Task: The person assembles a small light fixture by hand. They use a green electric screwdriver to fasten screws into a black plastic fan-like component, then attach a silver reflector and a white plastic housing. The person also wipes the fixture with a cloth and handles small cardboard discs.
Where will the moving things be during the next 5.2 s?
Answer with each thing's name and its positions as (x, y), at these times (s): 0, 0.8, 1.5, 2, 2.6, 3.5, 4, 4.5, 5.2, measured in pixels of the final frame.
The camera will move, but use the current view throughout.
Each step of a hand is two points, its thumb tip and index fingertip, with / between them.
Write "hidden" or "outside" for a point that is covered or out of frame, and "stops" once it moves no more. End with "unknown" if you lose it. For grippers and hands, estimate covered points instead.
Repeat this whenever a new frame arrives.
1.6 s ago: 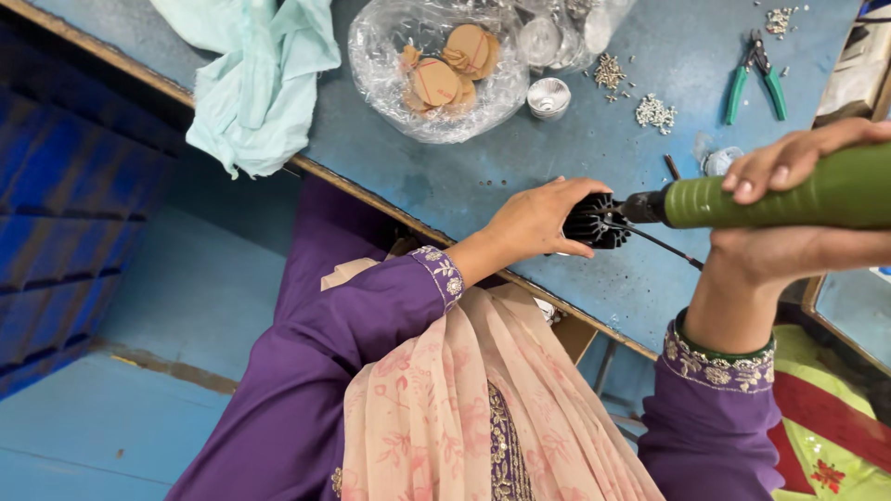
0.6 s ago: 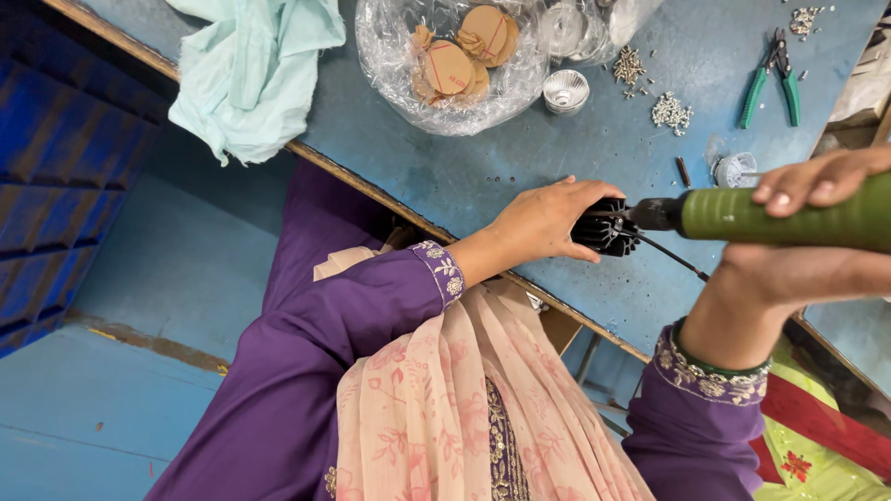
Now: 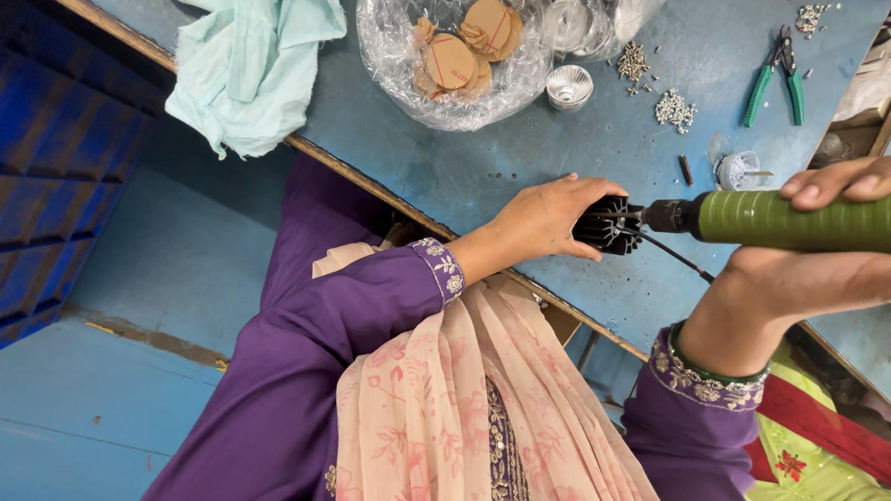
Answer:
green electric screwdriver: (780, 220) (789, 239) (788, 218) (868, 306) outside outside outside outside outside
black finned heat sink with wire: (608, 225) (617, 225) (626, 214) (641, 254) (687, 251) (669, 291) (644, 298) (651, 294) (669, 282)
white round plastic housing: hidden hidden hidden (607, 261) (667, 290) (658, 331) (626, 323) (636, 316) (673, 299)
left hand: (600, 257)/(621, 192) (607, 256)/(628, 191) (616, 245)/(639, 180) (634, 286)/(655, 225) (680, 249)/(675, 255) (652, 279)/(680, 293) (634, 331)/(660, 273) (638, 326)/(672, 264) (658, 310)/(688, 256)
right hand: outside/(846, 212) outside/(860, 230) outside/(838, 220) outside outside outside outside outside outside

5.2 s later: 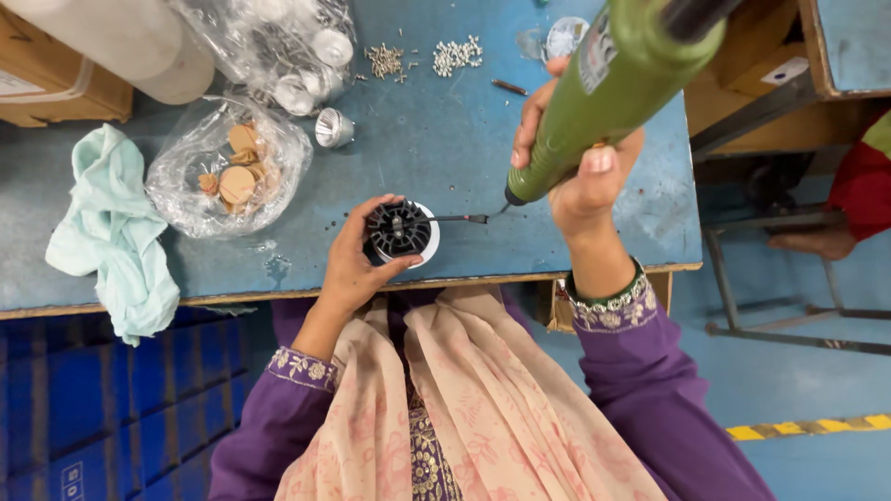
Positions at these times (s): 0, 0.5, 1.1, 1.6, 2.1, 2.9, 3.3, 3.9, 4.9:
green electric screwdriver: (606, 90) (567, 81) (531, 89) (499, 76) (476, 68) (422, 67) (427, 87) (416, 38) (398, 133)
black finned heat sink with wire: (397, 230) (405, 224) (407, 225) (406, 225) (408, 226) hidden hidden hidden (412, 214)
white round plastic housing: (423, 239) (432, 230) (440, 237) (438, 244) (442, 244) hidden hidden hidden hidden
left hand: (420, 259)/(390, 196) (428, 254)/(398, 187) (431, 254)/(401, 191) (430, 251)/(400, 191) (433, 249)/(400, 191) (437, 233)/(422, 188) (434, 230)/(415, 186) (428, 246)/(403, 202) (429, 245)/(397, 185)
right hand: (600, 146)/(557, 63) (611, 141)/(503, 26) (582, 151)/(472, 64) (533, 163)/(504, 47) (528, 152)/(475, 31) (470, 144)/(453, 39) (510, 145)/(442, 65) (539, 168)/(411, 104) (462, 110)/(411, 95)

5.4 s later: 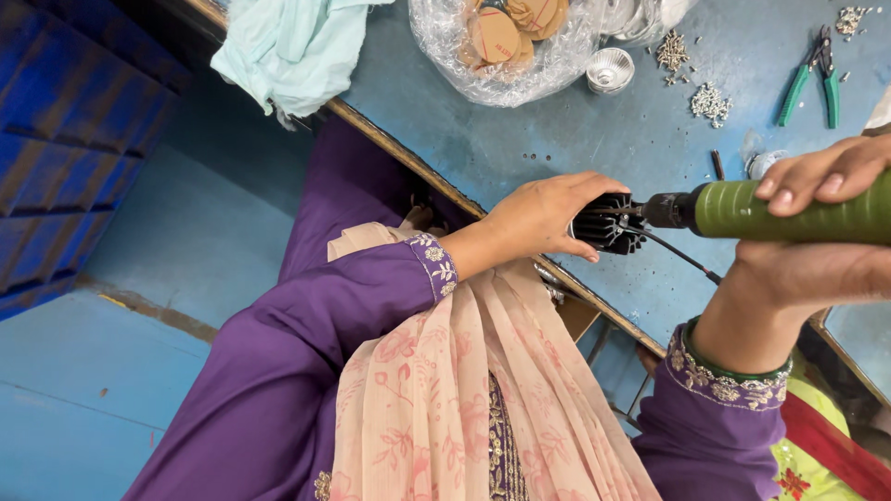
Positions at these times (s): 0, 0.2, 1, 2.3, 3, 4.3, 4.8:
green electric screwdriver: (780, 212) (779, 212) (797, 220) outside outside (836, 250) (809, 217)
black finned heat sink with wire: (608, 223) (609, 223) (615, 226) (620, 239) (607, 240) (602, 231) (601, 229)
white round plastic housing: hidden hidden (578, 233) (602, 271) hidden (614, 257) (614, 256)
left hand: (596, 259)/(624, 189) (596, 258)/(624, 189) (601, 259)/(630, 193) (608, 272)/(640, 217) (610, 276)/(652, 221) (593, 269)/(629, 212) (594, 268)/(623, 208)
right hand: outside/(823, 214) outside/(820, 217) outside/(847, 215) (846, 369)/(866, 364) (570, 259)/(612, 232) (865, 251)/outside (856, 234)/(863, 236)

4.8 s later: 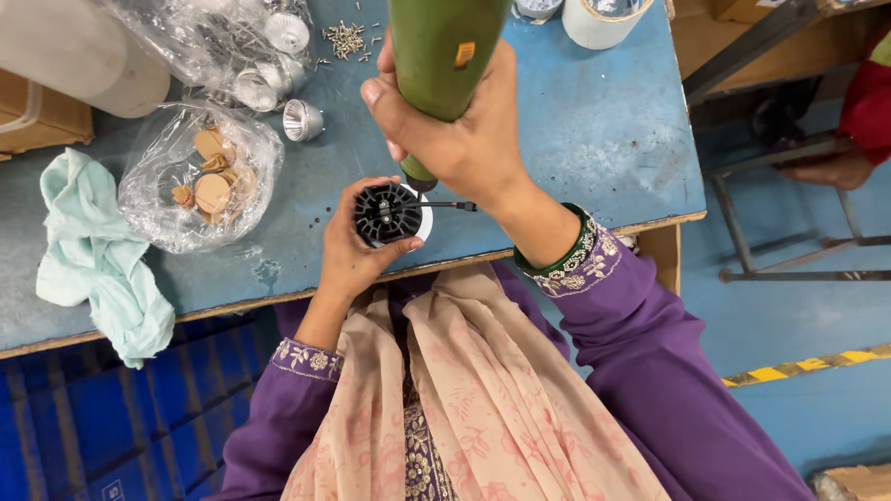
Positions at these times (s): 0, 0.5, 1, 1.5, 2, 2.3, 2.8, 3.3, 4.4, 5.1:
green electric screwdriver: (443, 58) (427, 60) (439, 62) (409, 50) (356, 36) (360, 45) (438, 34) outside (394, 90) (394, 90)
black finned heat sink with wire: (386, 214) (386, 214) (384, 215) (383, 214) (382, 221) (382, 220) (348, 186) (317, 180) (178, 249) (242, 268)
white round plastic housing: (422, 220) (423, 222) (422, 223) (423, 222) (422, 231) (422, 230) (395, 211) stops
silver reflector cup: (302, 120) (302, 120) (302, 120) (302, 120) (302, 120) (302, 120) (302, 120) (302, 120) (299, 117) (270, 205)
left hand: (422, 242)/(384, 183) (422, 241)/(382, 182) (420, 240)/(379, 182) (419, 239)/(375, 181) (418, 238)/(373, 181) (419, 237)/(374, 174) (389, 217)/(338, 153) (266, 165)/(337, 159) (189, 270)/(168, 243) (195, 286)/(244, 244)
right hand: (372, 88)/(385, 77) (368, 107)/(383, 95) (369, 113)/(387, 107) (351, 107)/(378, 102) (343, 126)/(356, 93) (338, 123)/(348, 82) (378, 23)/(368, 9) (570, 11)/outside (296, 135)/(292, 80) (289, 215)/(251, 180)

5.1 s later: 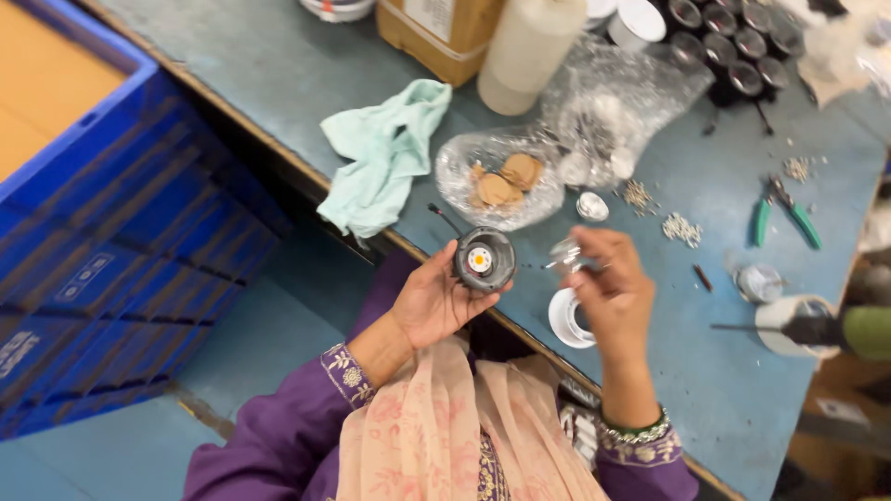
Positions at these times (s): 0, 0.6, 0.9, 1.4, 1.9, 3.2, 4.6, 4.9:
black finned heat sink with wire: (483, 260) (491, 296) (502, 305) (512, 308) (513, 307) (517, 304) (523, 313) (523, 316)
silver reflector cup: (568, 257) (510, 305) (513, 307) (534, 304) (533, 302) (537, 303) (544, 313) (543, 320)
left hand: (449, 241)/(495, 248) (468, 273)/(505, 262) (475, 280)/(515, 276) (491, 279)/(530, 296) (492, 280)/(523, 291) (498, 276)/(531, 282) (504, 285)/(538, 291) (505, 290)/(536, 289)
right hand: (574, 274)/(580, 238) (507, 327)/(521, 281) (509, 331)/(518, 287) (535, 328)/(538, 284) (530, 327)/(539, 284) (534, 326)/(544, 281) (540, 336)/(550, 293) (537, 342)/(549, 299)

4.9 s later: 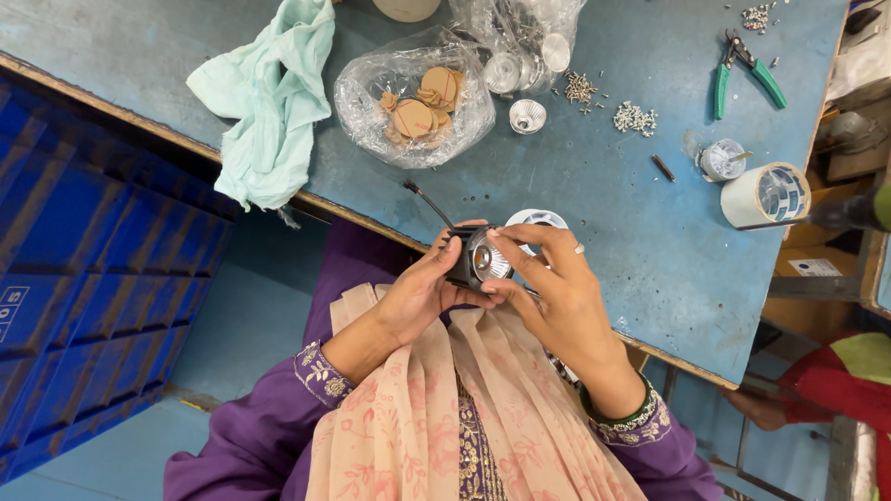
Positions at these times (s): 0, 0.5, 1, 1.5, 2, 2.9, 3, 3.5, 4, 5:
black finned heat sink with wire: (473, 257) (473, 263) (481, 260) (497, 281) (487, 277) (490, 273) (489, 273) (486, 271) (485, 272) (506, 283)
silver reflector cup: (490, 260) (494, 267) (493, 262) (500, 280) (487, 276) (483, 271) (482, 272) (479, 269) (480, 272) (507, 284)
left hand: (448, 235)/(484, 225) (453, 243)/(486, 229) (446, 233)/(492, 225) (463, 245)/(498, 263) (494, 303)/(489, 247) (482, 297)/(486, 244) (483, 298)/(485, 244) (482, 297)/(480, 242) (479, 299)/(480, 245) (512, 316)/(507, 255)
right hand: (488, 285)/(490, 238) (483, 297)/(504, 240) (483, 298)/(513, 244) (462, 311)/(492, 238) (453, 298)/(492, 234) (463, 287)/(501, 234) (463, 289)/(500, 235) (462, 290)/(496, 234) (461, 292)/(493, 235) (468, 301)/(519, 243)

